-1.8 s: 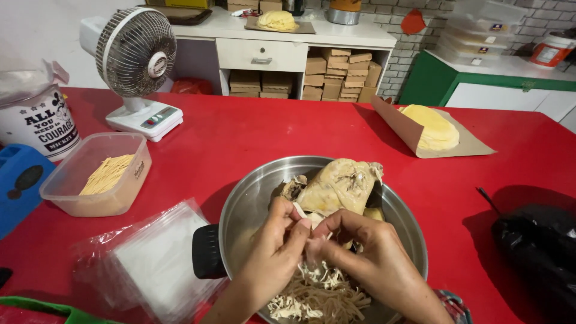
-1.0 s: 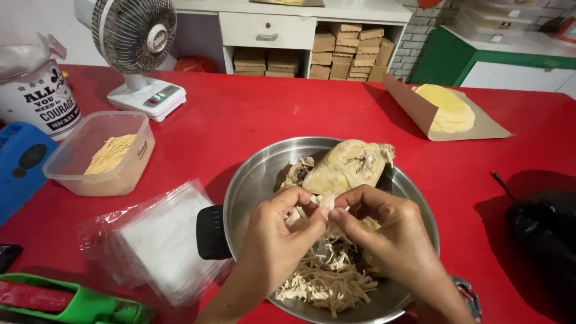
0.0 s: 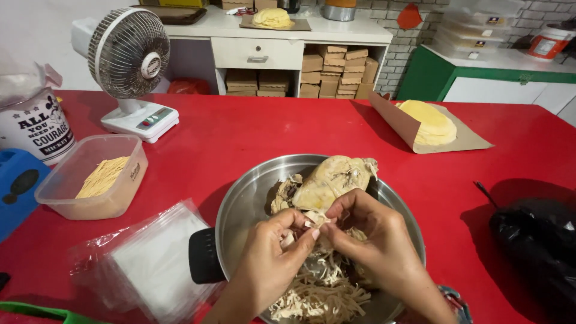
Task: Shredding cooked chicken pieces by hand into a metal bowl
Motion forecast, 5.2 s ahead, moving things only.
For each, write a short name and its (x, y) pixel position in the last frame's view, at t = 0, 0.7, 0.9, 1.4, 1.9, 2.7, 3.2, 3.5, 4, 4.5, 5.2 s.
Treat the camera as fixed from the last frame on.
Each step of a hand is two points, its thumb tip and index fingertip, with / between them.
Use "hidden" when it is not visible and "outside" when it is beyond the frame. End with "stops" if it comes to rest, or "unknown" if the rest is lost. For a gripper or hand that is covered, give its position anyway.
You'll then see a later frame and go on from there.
left hand: (318, 234)/(310, 241) (314, 233)/(305, 241) (317, 231)/(310, 240) (310, 232)/(304, 235) (316, 230)/(310, 237) (308, 226)/(306, 229) (310, 228)/(307, 235) (307, 229)/(307, 232) (307, 226)/(307, 233) stops
right hand: (325, 228)/(330, 220) (325, 233)/(338, 220) (347, 214)/(362, 198) (325, 231)/(331, 231) (339, 216)/(331, 218) (328, 220)/(329, 218) (349, 212)/(352, 206) (320, 227)/(324, 226) (327, 219)/(327, 222) (333, 219)/(332, 214) (324, 225)/(322, 222)

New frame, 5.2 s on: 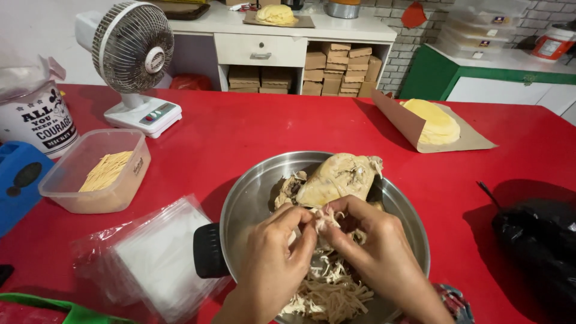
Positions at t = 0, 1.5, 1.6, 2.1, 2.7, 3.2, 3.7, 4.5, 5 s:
small piece of white chicken meat: (322, 218) (313, 229) (313, 229) (321, 225) (275, 204) (321, 219) stops
left hand: (312, 222)/(312, 227) (305, 228)/(296, 175) (311, 233)/(300, 178) (326, 232)/(330, 221) (282, 206)/(284, 200) (322, 226)/(322, 226) (320, 228)/(319, 232) stops
right hand: (330, 222)/(327, 220) (314, 248)/(316, 241) (312, 249)/(319, 245) (331, 234)/(336, 236) (346, 213)/(351, 215) (327, 224)/(324, 222) (322, 232)/(326, 227) (339, 218)/(340, 216) (347, 212)/(351, 212)

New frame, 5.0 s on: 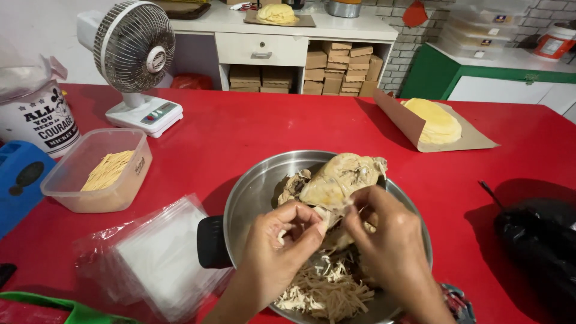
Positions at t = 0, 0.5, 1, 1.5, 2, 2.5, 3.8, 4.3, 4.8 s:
small piece of white chicken meat: (322, 220) (322, 219) (321, 217) (293, 241) (327, 217) (321, 221) (320, 221) (327, 221) (327, 222)
left hand: (325, 225)/(323, 233) (318, 220)/(317, 231) (317, 220)/(320, 229) (292, 193)/(308, 188) (329, 227)/(324, 223) (323, 233)/(312, 234) (319, 228)/(315, 231) (320, 229)/(317, 231) (321, 227)/(321, 232)
right hand: (348, 212)/(352, 211) (341, 219)/(341, 207) (339, 222)/(338, 211) (299, 249)/(302, 238) (335, 227)/(335, 225) (328, 227)/(335, 224) (346, 221)/(349, 221) (336, 223)/(341, 222) (331, 231)/(335, 227)

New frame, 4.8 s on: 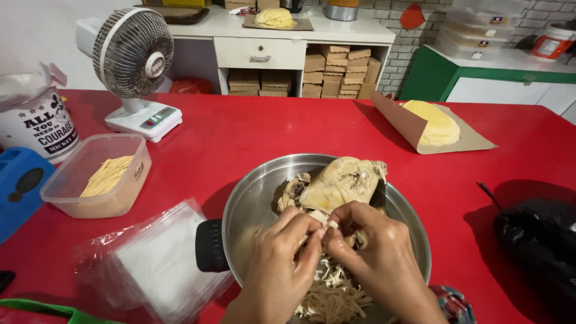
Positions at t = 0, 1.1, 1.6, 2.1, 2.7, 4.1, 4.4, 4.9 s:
small piece of white chicken meat: (325, 226) (314, 226) (315, 231) (316, 220) (315, 224) (310, 237) (311, 223) (316, 226)
left hand: (319, 232)/(318, 237) (320, 231)/(316, 230) (321, 238)/(315, 230) (316, 223)/(309, 225) (322, 231)/(317, 228) (321, 236)/(317, 238) (319, 224)/(318, 228) (317, 232)/(313, 235)
right hand: (329, 235)/(333, 231) (346, 217)/(363, 204) (332, 240)/(336, 236) (337, 221)/(335, 214) (327, 231)/(321, 222) (351, 218)/(347, 212) (319, 239)/(326, 236) (323, 236)/(334, 227)

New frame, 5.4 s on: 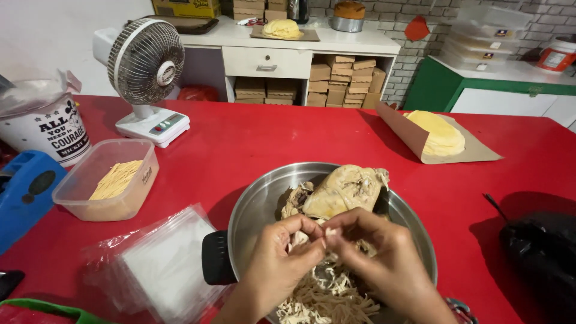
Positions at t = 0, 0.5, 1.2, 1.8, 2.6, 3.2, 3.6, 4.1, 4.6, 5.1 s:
small piece of white chicken meat: (324, 236) (313, 231) (328, 245) (323, 236) (330, 237) (323, 229) (326, 242) (323, 240) (323, 241) (318, 228)
left hand: (329, 242)/(323, 247) (303, 238)/(310, 193) (326, 251)/(323, 250) (326, 246)/(325, 245) (335, 243)/(330, 251) (323, 237)/(326, 244) (322, 239)/(322, 247) (319, 244)/(317, 247) (307, 229)/(314, 228) (314, 228)/(313, 208)
right hand: (334, 236)/(328, 228) (322, 242)/(327, 232) (350, 224)/(354, 226) (333, 239)/(334, 242) (345, 228)/(340, 221) (335, 236)/(334, 224) (353, 232)/(350, 220) (329, 247)/(329, 236) (314, 250)/(321, 243) (332, 231)/(335, 228)

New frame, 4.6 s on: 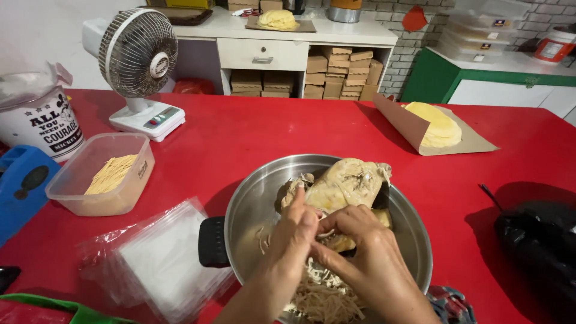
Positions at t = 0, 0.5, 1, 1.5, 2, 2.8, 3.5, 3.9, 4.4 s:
small piece of white chicken meat: (320, 234) (315, 220) (308, 221) (322, 220) (323, 222) (323, 221) hidden hidden hidden
bony cooked chicken piece: (328, 228) (328, 228) (328, 228) (328, 228) (328, 228) (328, 228) (328, 228) (319, 230) (316, 229)
left hand: (304, 221)/(311, 220) (311, 220)/(311, 200) (307, 232)/(306, 186) (319, 232)/(317, 227) (319, 230)/(317, 232) (319, 233)/(318, 237) (313, 254)/(312, 242) (297, 232)/(302, 218) (301, 226)/(299, 225)
right hand: (312, 243)/(319, 236) (330, 224)/(333, 221) (315, 236)/(319, 226) (329, 228)/(332, 233) (336, 224)/(339, 224) (330, 234)/(332, 225) (344, 235)/(342, 230) (314, 241)/(311, 215) (302, 232)/(305, 221)

